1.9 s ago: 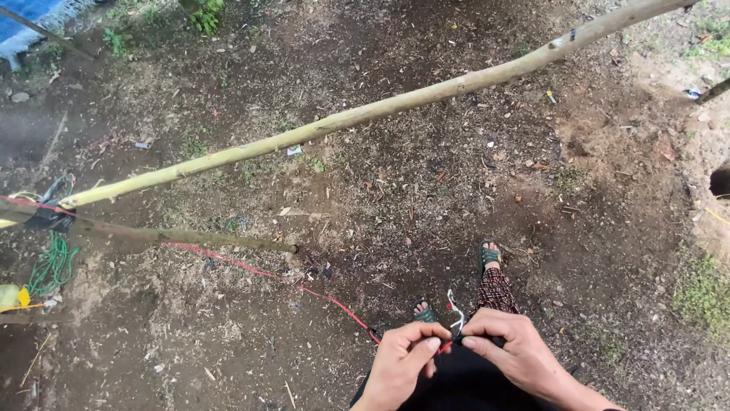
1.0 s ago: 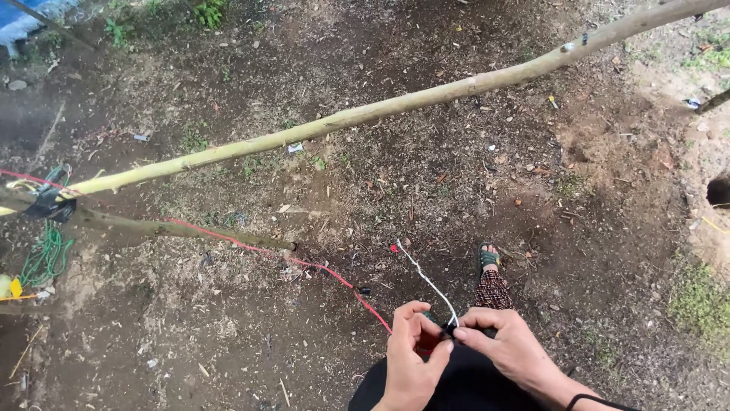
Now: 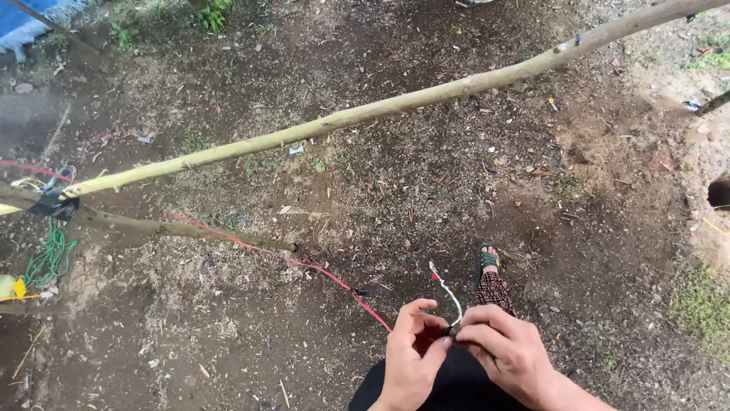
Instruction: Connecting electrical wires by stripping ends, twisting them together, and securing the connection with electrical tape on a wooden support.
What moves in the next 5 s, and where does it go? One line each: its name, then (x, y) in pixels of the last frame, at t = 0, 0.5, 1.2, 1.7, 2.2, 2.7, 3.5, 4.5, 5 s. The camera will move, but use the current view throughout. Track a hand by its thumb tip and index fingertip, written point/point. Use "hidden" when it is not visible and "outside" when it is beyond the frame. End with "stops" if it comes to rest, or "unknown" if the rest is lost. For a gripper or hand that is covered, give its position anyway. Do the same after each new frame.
short white wire with red tip: (451, 293) (448, 285) (442, 286) (428, 270) (447, 286) (455, 284) (455, 283) (466, 300) (462, 290)
long red and black cable: (302, 264) (297, 281) (294, 245) (296, 279) (302, 265) (311, 258) (317, 267) (318, 263) (312, 244)
piece of black electrical tape: (452, 332) (473, 352) (459, 342) (458, 337) (458, 341) (463, 342) (461, 350) (460, 331) (449, 329)
black corded soldering iron: hidden hidden (514, 343) (500, 339) (499, 333) (510, 339) (498, 341) (500, 335) (488, 343)
left hand: (448, 339)/(436, 306) (474, 337)/(466, 347) (454, 322)/(449, 333) (451, 323)/(459, 324) (452, 329)/(459, 334) (448, 327)/(454, 331) (456, 333)/(463, 335) (452, 336)/(451, 329) (446, 330)/(442, 327)
right hand: (463, 338)/(458, 336) (490, 368)/(474, 363) (479, 350)/(473, 330) (465, 338)/(471, 343) (466, 335)/(469, 338) (475, 343)/(483, 349) (466, 351)/(475, 357) (463, 335)/(464, 341) (453, 338)/(448, 334)

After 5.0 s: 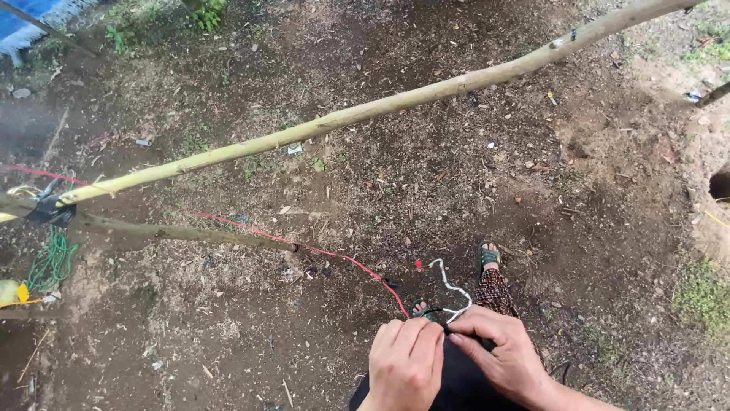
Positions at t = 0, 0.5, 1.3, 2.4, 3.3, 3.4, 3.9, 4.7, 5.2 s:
short white wire with red tip: (459, 290) (467, 297) (431, 287) (455, 314) (464, 325) (465, 327) (451, 324) (465, 314) (474, 262)
long red and black cable: (306, 247) (300, 260) (300, 265) (305, 258) (304, 292) (305, 292) (314, 271) (311, 298) (351, 242)
piece of black electrical tape: (446, 330) (442, 328) (439, 333) (430, 342) (448, 375) (449, 377) (458, 386) (479, 363) (515, 300)
black corded soldering iron: (486, 342) (483, 340) (479, 334) hidden (488, 360) (489, 360) (502, 365) (521, 359) (552, 310)
left hand: (442, 331)/(438, 328) (436, 329)/(435, 331) (431, 336)/(431, 332) (430, 358)/(420, 361) (430, 380)/(439, 379) (428, 382)/(438, 381) (427, 393)/(441, 400) (474, 344)/(478, 354) (470, 316)/(479, 325)
right hand: (450, 339)/(445, 334) (448, 338)/(445, 336) (444, 337)/(444, 343) (439, 356)/(430, 352) (454, 373)/(453, 378) (456, 375)/(454, 380) (472, 389)/(474, 394) (485, 366)/(486, 372) (516, 307)/(525, 311)

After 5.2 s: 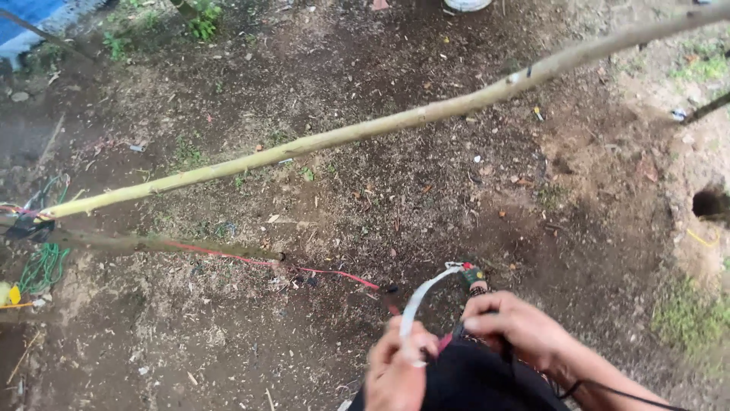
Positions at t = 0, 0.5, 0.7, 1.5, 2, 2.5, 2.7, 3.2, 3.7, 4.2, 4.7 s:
short white wire with red tip: (420, 292) (436, 244) (461, 241) (430, 282) (417, 243) (443, 265) (456, 263) (445, 235) (439, 238) (453, 265) (404, 284)
long red and black cable: (302, 271) (356, 220) (360, 226) (321, 261) (332, 249) (331, 251) (333, 246) (340, 234) (329, 244) (305, 243) (268, 273)
piece of black electrical tape: (459, 330) (527, 272) (540, 268) (551, 183) (565, 128) (550, 64) stops
black corded soldering iron: (500, 338) (564, 263) (572, 253) (600, 203) (604, 119) (628, 61) (637, 77) (580, 114) (535, 231) (481, 279) (441, 301)
left hand: (412, 346)/(421, 354) (491, 296)/(468, 275) (523, 287)/(499, 276) (429, 313)/(433, 317) (469, 291)/(455, 281) (465, 289)/(454, 282) (467, 286)/(457, 281) (484, 275)/(472, 251) (490, 271)/(457, 240) (458, 310)/(469, 294) (399, 330)/(409, 332)
right hand: (467, 333)/(475, 337) (530, 275)/(536, 283) (543, 269)/(551, 277) (554, 201)/(553, 207) (567, 137)/(560, 141) (552, 70)/(559, 79) (546, 97)/(553, 70) (555, 111)/(550, 95) (503, 240)/(493, 240) (459, 282)/(445, 268) (410, 307)/(418, 319)

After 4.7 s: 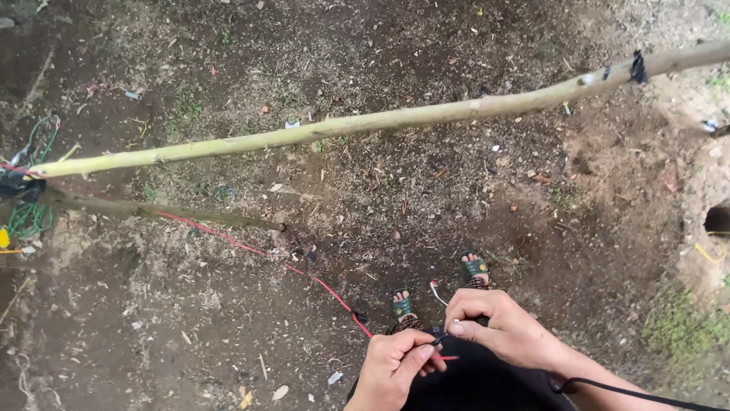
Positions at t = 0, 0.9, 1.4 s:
short white wire with red tip: (440, 298) (416, 319) (419, 320)
long red and black cable: (291, 268) (265, 283) (276, 272)
black corded soldering iron: (481, 322) (438, 362) (451, 369)
left hand: (431, 346)/(440, 347) (391, 373)/(396, 385) (402, 385)/(409, 381)
right hand: (448, 326)/(452, 336) (404, 372)/(405, 373) (418, 378)/(415, 377)

